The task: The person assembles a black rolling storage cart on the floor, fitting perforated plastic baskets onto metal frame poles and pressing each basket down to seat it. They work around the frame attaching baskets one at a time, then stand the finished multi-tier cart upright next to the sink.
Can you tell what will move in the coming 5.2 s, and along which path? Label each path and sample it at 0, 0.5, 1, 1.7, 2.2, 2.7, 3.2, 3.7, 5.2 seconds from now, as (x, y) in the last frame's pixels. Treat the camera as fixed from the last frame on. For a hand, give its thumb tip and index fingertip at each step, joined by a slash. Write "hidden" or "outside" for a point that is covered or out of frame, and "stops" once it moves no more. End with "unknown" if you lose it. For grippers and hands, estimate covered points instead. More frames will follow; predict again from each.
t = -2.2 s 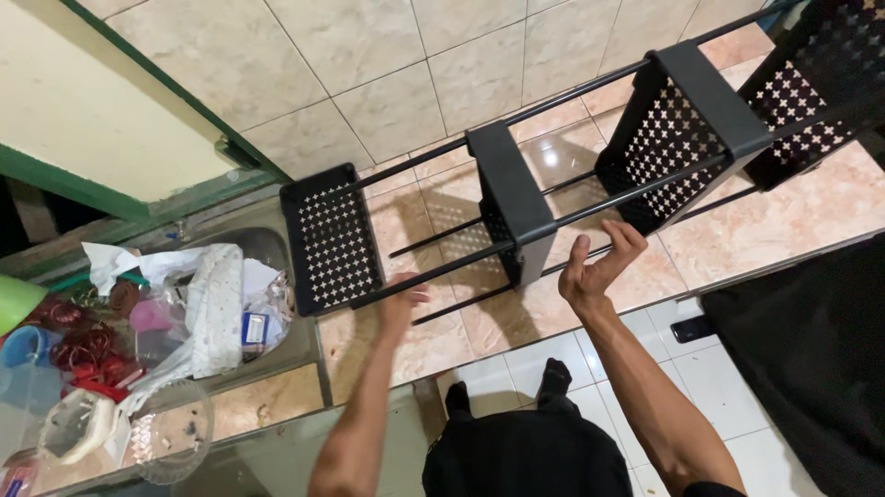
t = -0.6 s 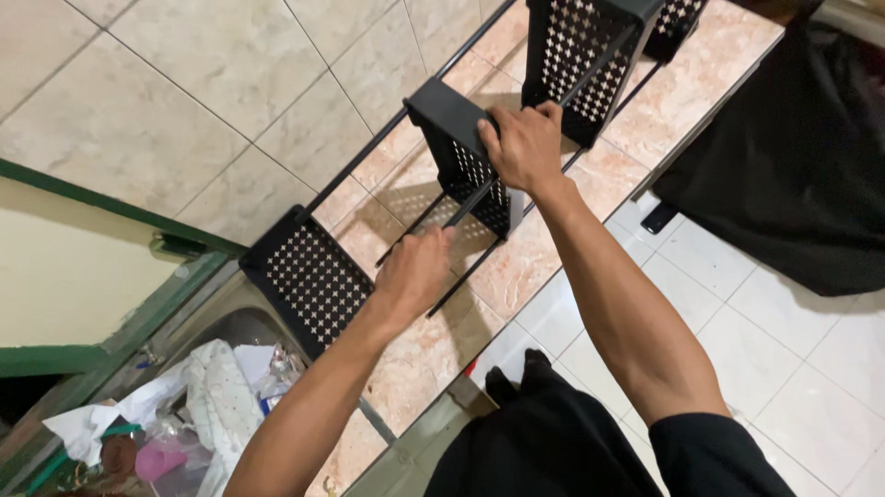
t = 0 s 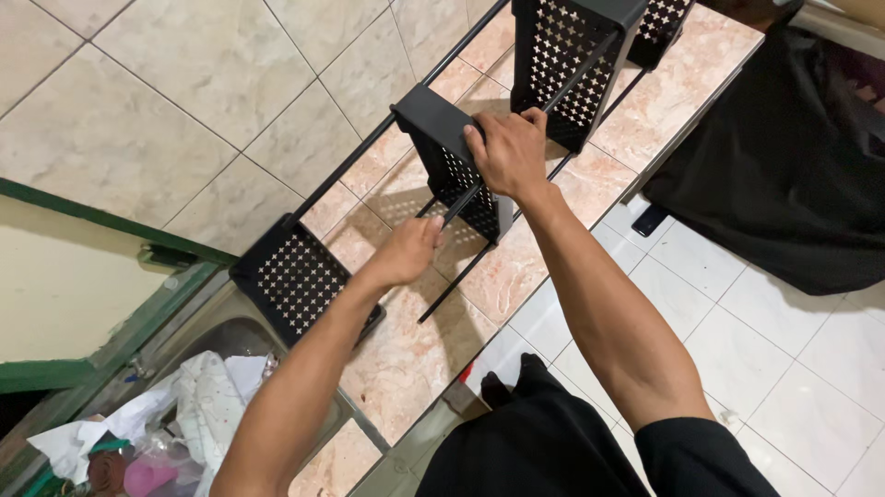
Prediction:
left hand: (441, 216)/(437, 245) (445, 200)/(460, 228) (459, 208)/(450, 224) (462, 196)/(453, 215) (472, 196)/(454, 209) (453, 198)/(446, 225) (446, 189)/(444, 218) (452, 189)/(449, 214) (398, 188)/(388, 191)
right hand: (469, 126)/(476, 125) (470, 124)/(480, 123) (469, 122)/(480, 122) (469, 122)/(478, 122) (467, 120)/(478, 116) (466, 126)/(475, 119) (465, 125)/(475, 117) (463, 127)/(474, 116) (428, 150)/(444, 145)

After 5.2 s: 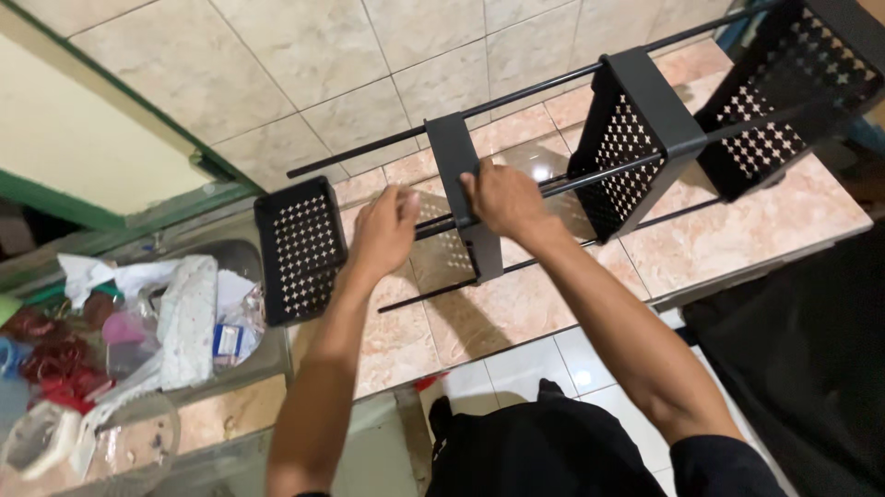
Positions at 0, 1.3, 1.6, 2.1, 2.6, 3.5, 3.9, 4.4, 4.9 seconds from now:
black tiered cart frame with baskets and poles: (622, 149) (602, 136) (596, 142) (587, 150) (591, 157) (604, 162) (600, 161) stops
left hand: (416, 197)/(410, 195) (440, 204)/(430, 216) (446, 240)/(438, 245) (459, 276)/(456, 275) (479, 295)/(474, 300) (385, 292)/(409, 305) (445, 302)/(448, 331) (453, 313)/(444, 325) (477, 293)/(465, 326)
right hand: (464, 175)/(484, 176) (601, 142)/(650, 90) (598, 170)/(648, 126) (591, 207)/(647, 169) (600, 217)/(658, 181) (632, 217)/(682, 212) (537, 230)/(566, 239) (544, 232)/(567, 243) (545, 226)/(576, 236)

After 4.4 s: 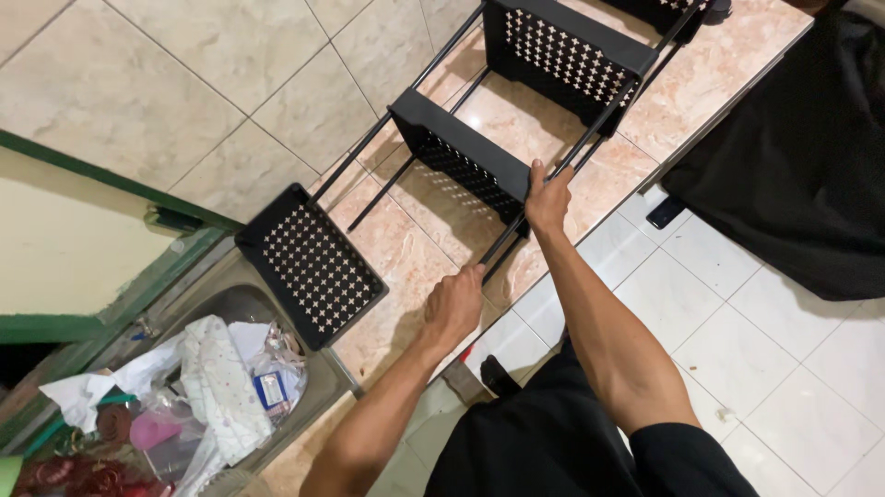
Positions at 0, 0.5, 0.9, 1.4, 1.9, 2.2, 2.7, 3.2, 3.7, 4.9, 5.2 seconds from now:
left hand: (479, 269)/(473, 286) (494, 240)/(497, 275) (489, 244)/(497, 271) (490, 253)/(479, 265) (494, 237)/(491, 254) (490, 225)/(496, 251) (496, 230)/(491, 253) (516, 208)/(516, 237) (515, 203)/(518, 228) (508, 227)/(493, 248) (480, 238)/(484, 270)

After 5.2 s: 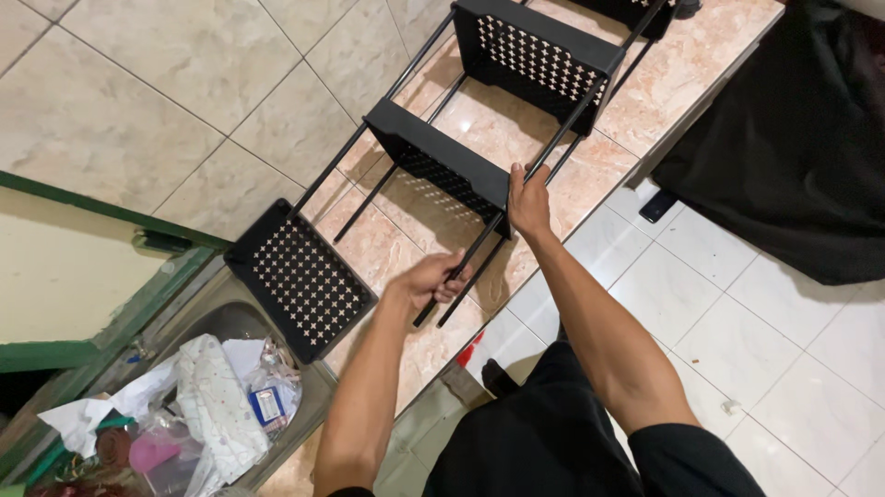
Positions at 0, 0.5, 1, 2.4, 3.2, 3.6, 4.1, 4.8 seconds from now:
left hand: (468, 243)/(474, 274) (472, 250)/(469, 270) (464, 261)/(457, 282) (488, 229)/(480, 247) (489, 240)/(478, 254) (472, 237)/(469, 268) (457, 254)/(443, 268) (446, 212)/(428, 207)
right hand: (516, 156)/(528, 160) (517, 153)/(528, 158) (518, 156)/(528, 165) (513, 157)/(527, 165) (517, 155)/(527, 158) (517, 152)/(529, 156) (500, 162)/(516, 163) (509, 142)/(523, 135)

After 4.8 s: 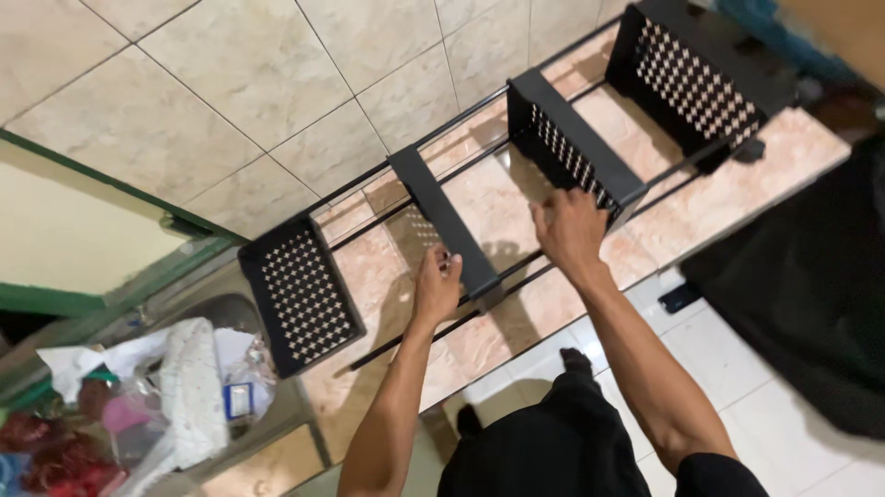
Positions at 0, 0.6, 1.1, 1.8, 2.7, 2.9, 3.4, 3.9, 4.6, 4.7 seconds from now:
black tiered cart frame with baskets and poles: (571, 149) (555, 156) (542, 132) (557, 138) (575, 124) (571, 123) (588, 128) (577, 129) (582, 129) (586, 126)
left hand: (458, 256)/(444, 246) (434, 230)/(426, 247) (426, 247)/(422, 258) (456, 281)/(447, 284) (421, 240)/(415, 250) (425, 240)/(421, 252) (436, 244)/(429, 256) (413, 267)/(415, 259) (376, 167)/(377, 168) (394, 164)/(393, 167)
right hand: (535, 208)/(551, 204) (564, 179)/(589, 156) (551, 170)/(573, 145) (557, 200)/(587, 164) (484, 227)/(480, 217) (486, 230)/(475, 225) (486, 240)/(486, 231) (459, 241)/(429, 191) (434, 141)/(426, 140) (444, 146)/(436, 148)

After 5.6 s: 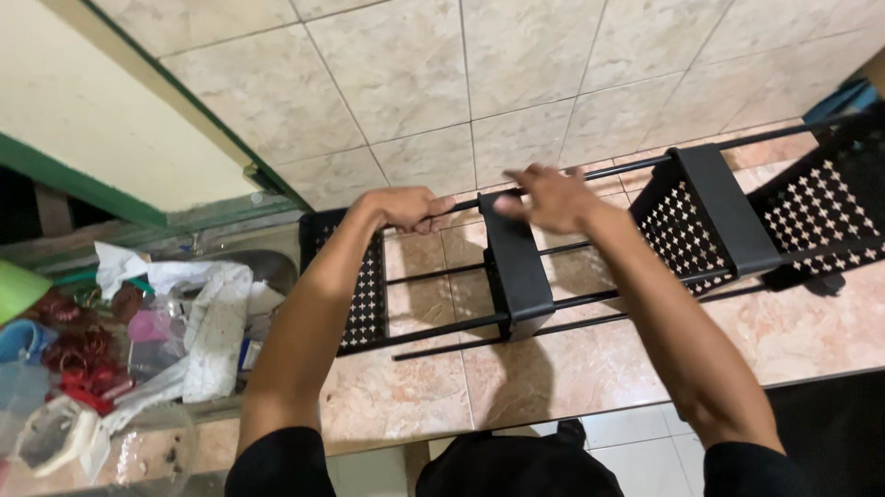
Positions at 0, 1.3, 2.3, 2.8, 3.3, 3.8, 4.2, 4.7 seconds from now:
black tiered cart frame with baskets and poles: (691, 228) (682, 241) (672, 268) (681, 250) (665, 247) (665, 247) (665, 247) (654, 267)
black perforated plastic basket: (353, 283) (353, 283) (353, 283) (353, 283) (357, 264) (360, 281) (346, 322) (351, 301)
left hand: (455, 198)/(434, 229) (460, 244)/(448, 225) (462, 277)/(442, 297) (493, 276)/(473, 267) (366, 323)/(361, 308) (362, 346)/(367, 341) (329, 351)/(329, 340) (313, 296)/(306, 268)
right hand: (500, 208)/(508, 171) (516, 238)/(537, 212) (526, 241)/(546, 214) (560, 218)/(576, 197) (541, 297)/(573, 285) (453, 323)/(456, 315) (418, 297)/(416, 282) (396, 319)/(381, 298)

